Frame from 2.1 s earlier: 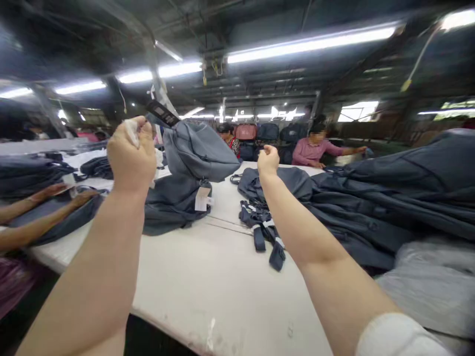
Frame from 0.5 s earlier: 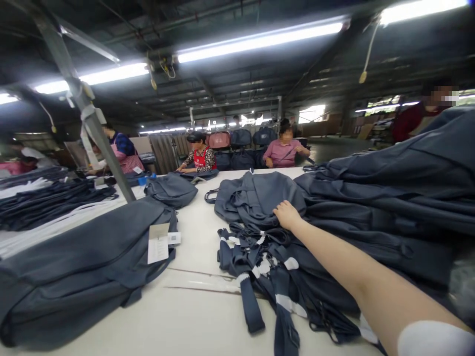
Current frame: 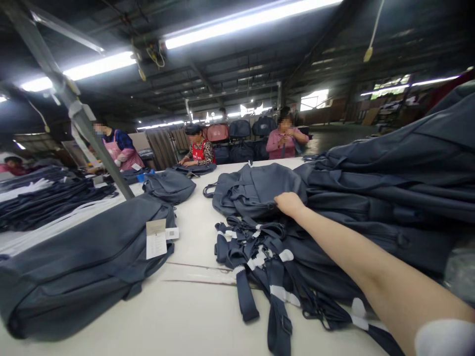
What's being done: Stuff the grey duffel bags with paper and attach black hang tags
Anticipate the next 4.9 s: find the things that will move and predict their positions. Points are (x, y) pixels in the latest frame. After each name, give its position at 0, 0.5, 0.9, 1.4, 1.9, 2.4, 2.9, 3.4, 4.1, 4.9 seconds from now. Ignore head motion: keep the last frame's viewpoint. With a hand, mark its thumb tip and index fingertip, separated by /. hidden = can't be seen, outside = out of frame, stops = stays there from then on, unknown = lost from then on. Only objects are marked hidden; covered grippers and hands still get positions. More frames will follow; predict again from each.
grey duffel bag: (266, 192) (277, 283) (245, 302) (241, 339) hidden outside outside hidden outside hidden
right hand: (277, 201)/(278, 202) outside outside unknown

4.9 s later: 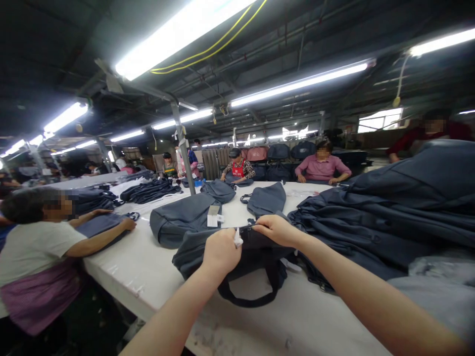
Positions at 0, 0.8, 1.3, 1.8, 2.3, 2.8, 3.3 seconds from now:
grey duffel bag: (234, 257) (232, 263) (233, 280) (238, 279) (248, 310) (242, 306) (241, 307)
crumpled white cloth: (237, 238) (189, 241) (203, 246) (179, 250) (185, 313) (203, 300) (203, 295)
left hand: (235, 237)/(232, 241) (201, 247)/(195, 230) (215, 239)/(205, 257) (189, 244)/(182, 238) (175, 284)/(191, 270) (206, 283)/(210, 270) (204, 297)/(209, 277)
right hand: (252, 225)/(259, 233) (266, 215)/(270, 221) (240, 293)/(241, 266) (242, 342)/(242, 334) (221, 251)/(226, 287) (220, 285)/(222, 292) (226, 285)/(224, 289)

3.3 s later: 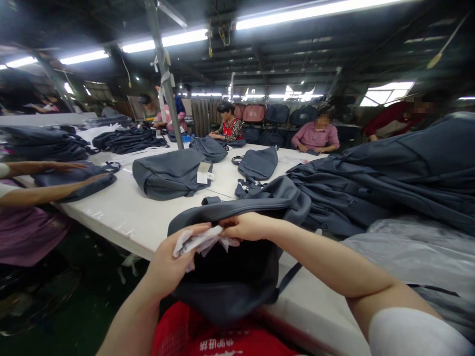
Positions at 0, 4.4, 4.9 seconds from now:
grey shoulder strap: hidden (306, 226) (325, 232)
right hand: (220, 234)/(217, 237) (322, 228)/(318, 226) (319, 218)/(317, 217)

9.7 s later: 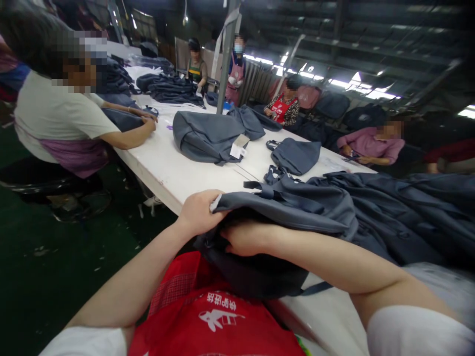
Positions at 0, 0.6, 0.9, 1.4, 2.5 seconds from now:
grey duffel bag: (275, 237) (271, 234) (272, 234) (264, 229) (269, 216)
crumpled white cloth: (215, 204) (212, 197) (213, 193) (205, 181) (320, 185)
grey shoulder strap: hidden (233, 241) (240, 240) (243, 233) hidden
left hand: (229, 208)/(224, 198) (227, 195)/(218, 202) (226, 192)/(216, 199) (221, 183)/(209, 190) (317, 191)/(317, 184)
right hand: (227, 248)/(223, 239) (264, 262)/(261, 233) (284, 259)/(277, 235) (330, 230)/(330, 198) (325, 202)/(322, 173)

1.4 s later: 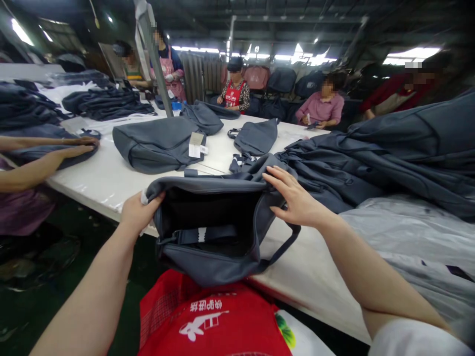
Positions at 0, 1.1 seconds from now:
grey duffel bag: (215, 225) (214, 212)
crumpled white cloth: (144, 198) (255, 165)
left hand: (163, 194)/(155, 204) (252, 172)/(253, 165)
right hand: (273, 204)/(263, 175) (262, 180)/(253, 154)

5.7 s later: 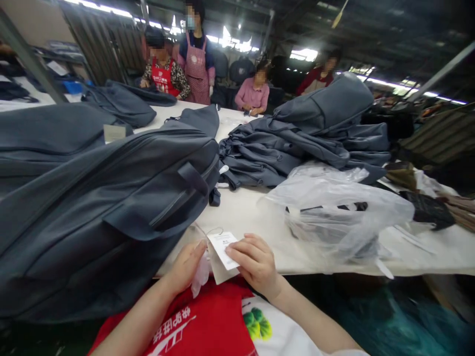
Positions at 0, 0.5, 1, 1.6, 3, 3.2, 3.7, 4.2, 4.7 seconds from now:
grey duffel bag: (111, 218) (111, 218) (111, 218) (111, 218) (111, 218) (111, 218) (111, 218) (111, 218) (123, 218)
crumpled white cloth: (200, 273) (178, 256) (154, 253) (192, 253) (177, 270) (180, 269) (178, 271) (154, 288) outside
black and white hang tags: (224, 252) (193, 273) (173, 264) (203, 248) (188, 267) (189, 258) (184, 267) (156, 292) (8, 328)
left hand: (208, 239)/(221, 241) (199, 261)/(204, 243) (175, 255)/(176, 247) (193, 252)/(198, 235) (185, 277)/(199, 249) (180, 277)/(196, 250) (184, 272)/(196, 260) (166, 284)/(173, 286) outside
right hand: (235, 262)/(225, 251) (215, 261)/(200, 244) (212, 243)/(207, 241) (205, 247)/(203, 225) (198, 242)/(202, 248) (200, 248)/(201, 251) (207, 224)/(210, 230) (171, 252)/(179, 256) (147, 197)/(141, 179)

